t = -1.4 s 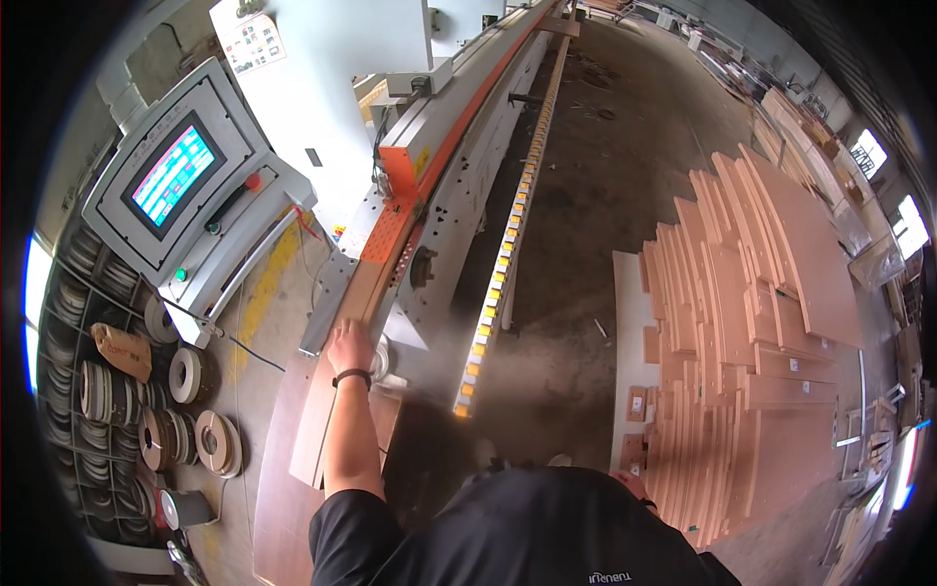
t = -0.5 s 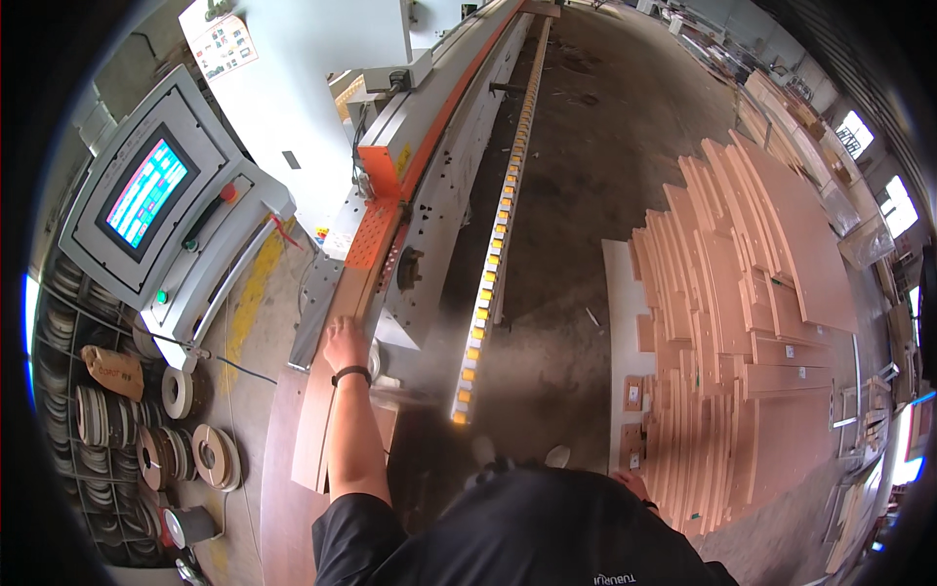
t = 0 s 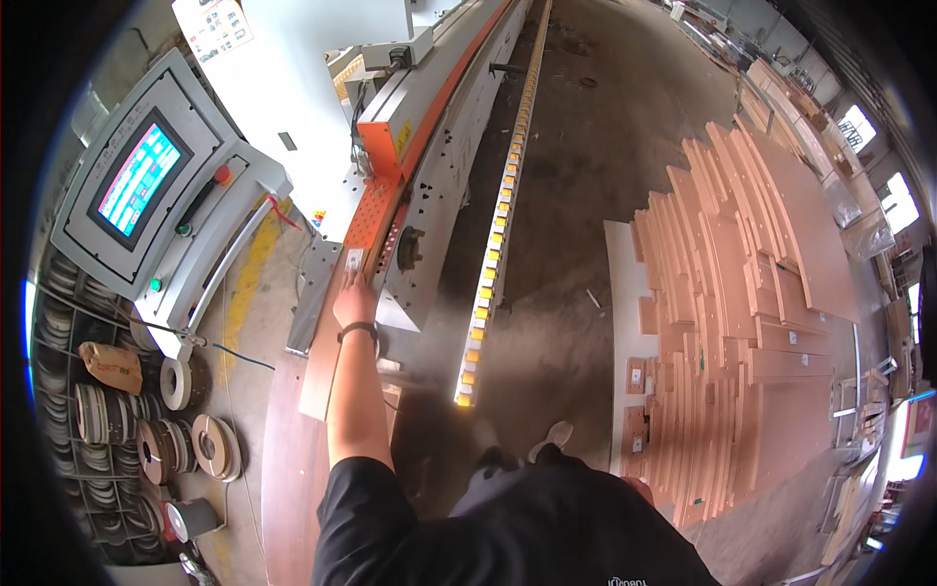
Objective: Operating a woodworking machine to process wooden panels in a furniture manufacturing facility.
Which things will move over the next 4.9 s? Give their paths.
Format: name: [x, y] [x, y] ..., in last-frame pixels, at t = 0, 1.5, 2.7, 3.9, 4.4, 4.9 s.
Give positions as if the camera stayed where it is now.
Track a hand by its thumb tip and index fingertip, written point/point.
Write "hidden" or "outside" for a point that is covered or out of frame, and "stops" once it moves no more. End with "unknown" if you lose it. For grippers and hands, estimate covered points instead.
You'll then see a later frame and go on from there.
narrow wooden strip: [791, 363] [782, 377] [502, 364] [337, 323] [339, 315] [342, 311]
left hand: [363, 282]/[360, 270] [600, 406]/[601, 399] [469, 410]/[455, 379] [354, 321]/[351, 315] [355, 314]/[352, 313] [359, 313]/[356, 309]
right hand: [621, 479]/[619, 479] [698, 391]/[690, 389] [636, 399]/[629, 396] [618, 437]/[617, 437] stops

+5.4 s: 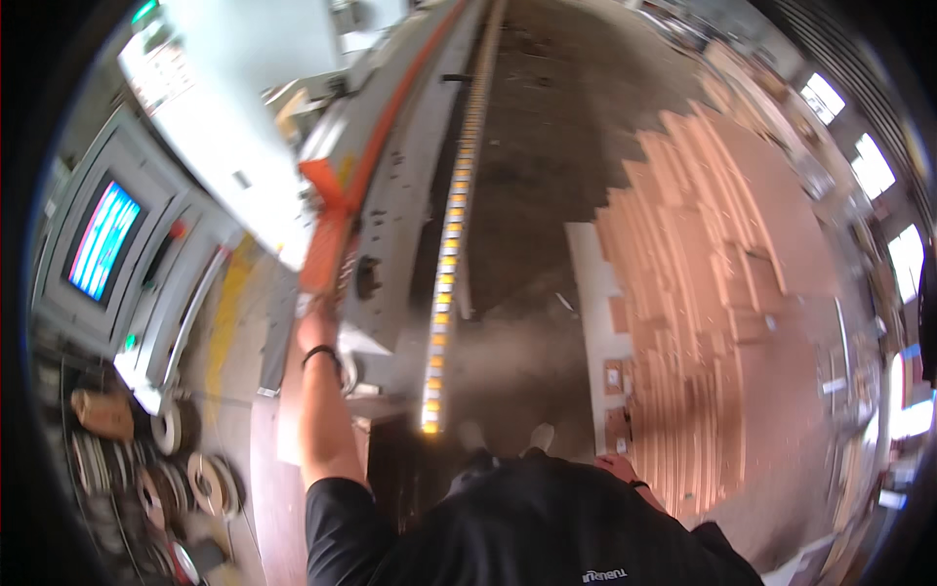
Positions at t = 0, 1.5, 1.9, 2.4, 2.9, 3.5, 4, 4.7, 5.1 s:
narrow wooden strip: hidden [768, 338] [712, 371] [639, 374] [522, 392] [315, 386] [306, 366] [305, 356] [308, 342]
left hand: [327, 309]/[321, 300] [494, 457]/[496, 445] [509, 438]/[508, 428] [572, 413]/[596, 380] [493, 435]/[483, 407] [330, 434]/[313, 423] [317, 370]/[312, 365] [316, 356]/[310, 350] [318, 335]/[314, 333]
right hand: [594, 458]/[595, 457] [725, 359]/[719, 363] [688, 380]/[681, 379] [606, 386]/[596, 379] [550, 424]/[541, 405] [614, 478]/[615, 477] [614, 493]/[613, 498] [609, 495]/[607, 500] [607, 503]/[605, 509]

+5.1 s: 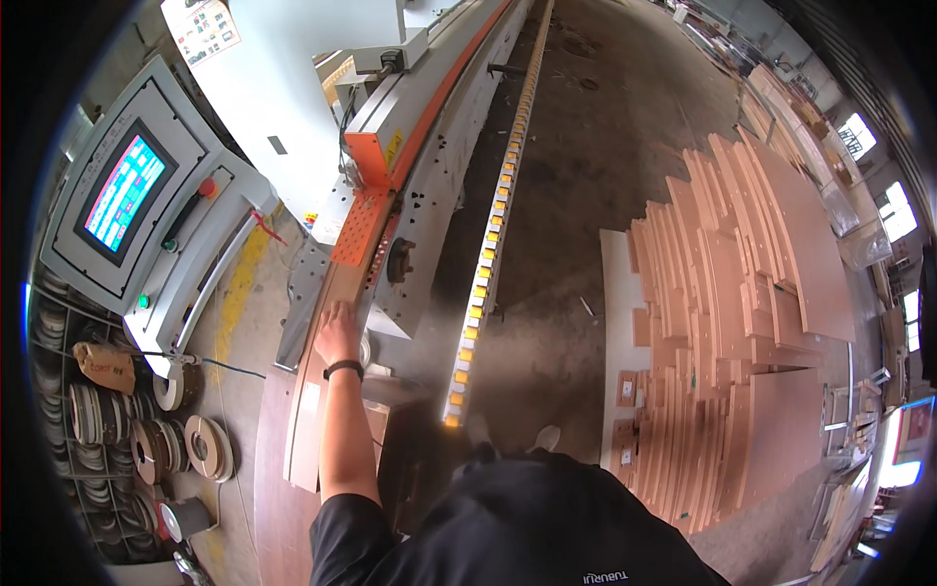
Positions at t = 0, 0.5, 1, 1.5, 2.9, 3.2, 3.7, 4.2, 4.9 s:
narrow wooden strip: [337, 314] [324, 290] [324, 259] [324, 259] hidden hidden hidden hidden hidden
wide rectangular wooden panel: [782, 428] [782, 428] [782, 428] [784, 439] [748, 493] [740, 511] [733, 478] [614, 398] [453, 363]
left hand: [349, 308]/[345, 305] [358, 290]/[349, 279] [381, 372]/[377, 361] [546, 471]/[548, 460] [590, 473]/[591, 468] [681, 475]/[681, 478] [632, 472]/[638, 463] [504, 445]/[506, 427] [421, 421]/[425, 417]
right hand: [605, 514]/[602, 519] [614, 502]/[613, 503] [730, 433]/[737, 429] [737, 449]/[745, 442] [672, 551]/[669, 548] [640, 584]/[644, 578] [661, 567]/[670, 554] [627, 498]/[629, 481] [561, 441]/[569, 424]

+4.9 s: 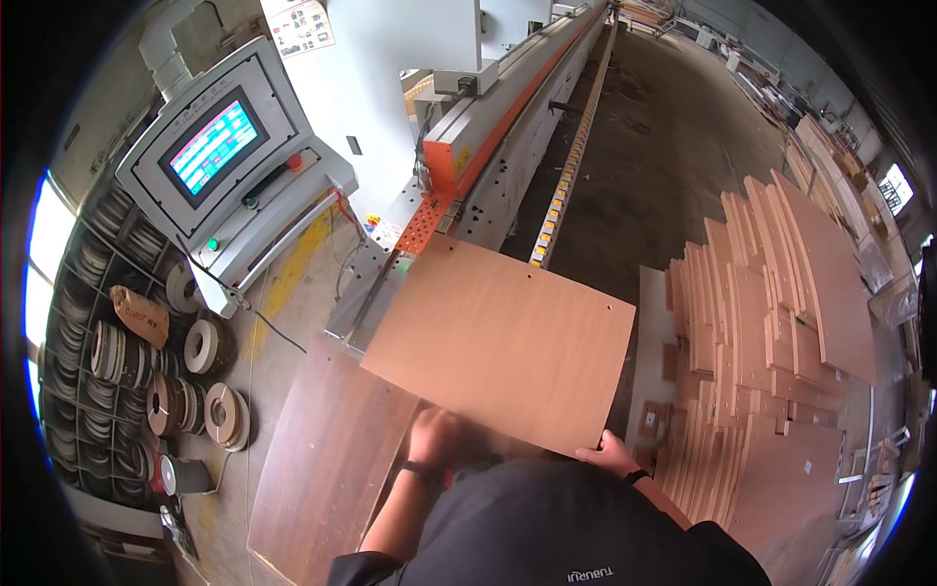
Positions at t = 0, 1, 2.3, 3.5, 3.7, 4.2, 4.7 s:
wide rectangular wooden panel: [501, 341] [506, 290] [600, 121] stops
notched wooden panel with stickers: [785, 491] [785, 491] [789, 487] [744, 494] [725, 495] [657, 477] [529, 429]
left hand: [456, 408]/[460, 406] [467, 344]/[462, 332] [562, 400]/[567, 403] [617, 476]/[623, 475] [573, 461]/[577, 464] [448, 457]/[457, 463] [374, 513]/[388, 514]
right hand: [583, 449]/[594, 436] [582, 376]/[589, 374] [720, 547]/[708, 539] [710, 544]/[703, 536] [725, 550]/[721, 541] [687, 532]/[682, 522] [637, 437]/[626, 436]

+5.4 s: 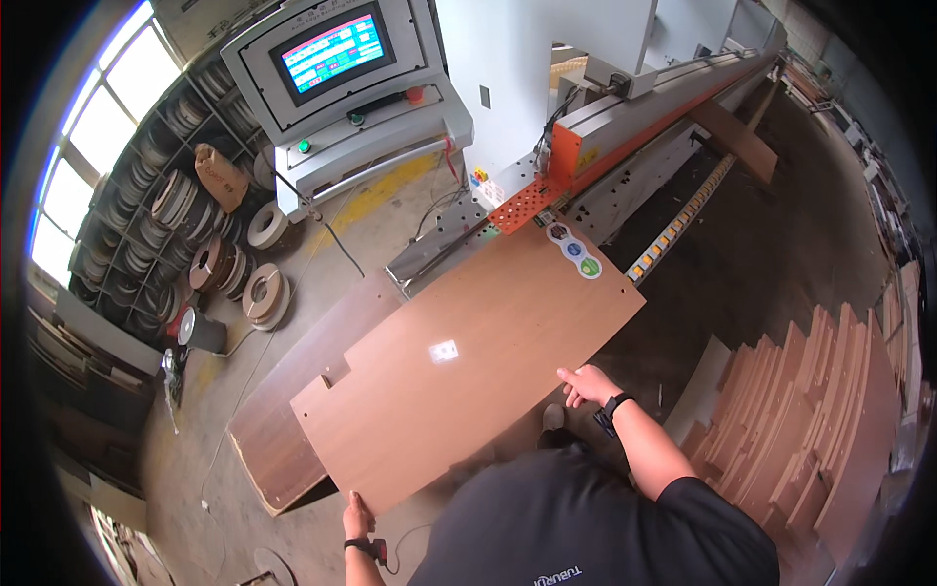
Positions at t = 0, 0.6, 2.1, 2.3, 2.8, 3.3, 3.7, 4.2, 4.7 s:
notched wooden panel with stickers: [466, 359] [472, 350] [710, 148] stops
left hand: [351, 485]/[370, 504] [365, 480]/[375, 492] [529, 165]/[535, 172] [543, 145]/[551, 163] [557, 134]/[569, 151] [560, 136]/[569, 146] [558, 136]/[568, 145] [488, 176]/[495, 181] [462, 292]/[467, 297]
right hand: [562, 364]/[565, 386] [567, 338]/[570, 356] [575, 133]/[605, 125] [574, 135]/[603, 125] [578, 135]/[605, 126] [578, 136]/[605, 126] [577, 134]/[605, 125] [572, 133]/[601, 128] [599, 225]/[603, 213]

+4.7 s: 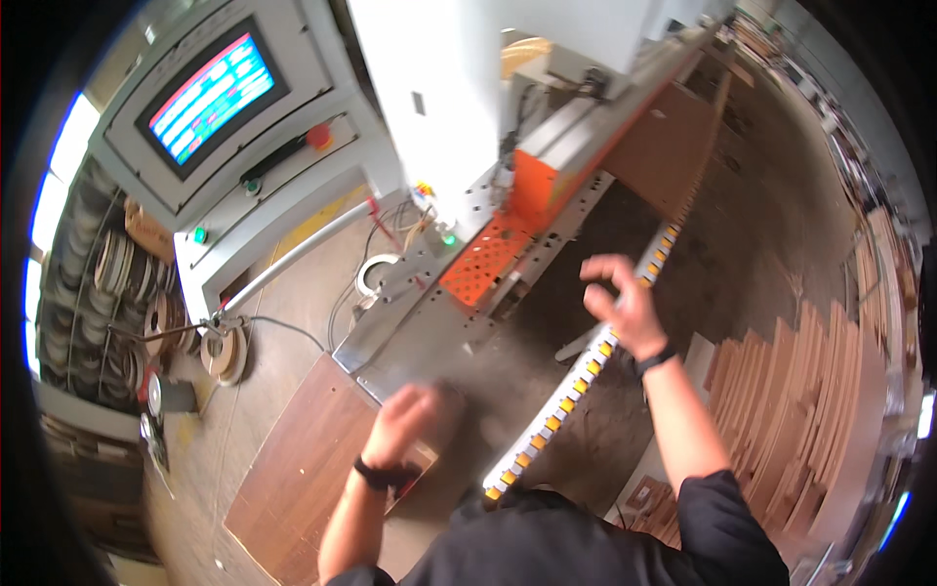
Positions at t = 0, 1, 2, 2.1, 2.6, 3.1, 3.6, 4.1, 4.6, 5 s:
long wooden panel with white label: hidden outside outside outside outside outside [700, 568] [588, 512] [442, 440] [433, 433]
left hand: [428, 395]/[435, 396] [634, 535]/[633, 528] [609, 509]/[604, 500] [623, 516]/[618, 506] [673, 563]/[668, 556] [665, 528]/[664, 524] [603, 495]/[601, 497] [390, 498]/[397, 500] [344, 503]/[336, 498] [460, 455]/[450, 425]
right hand: [586, 291]/[590, 273] [691, 542]/[682, 539] outside outside outside outside outside/[671, 578] [631, 518]/[624, 506] [527, 408]/[524, 404] [567, 443]/[559, 446]

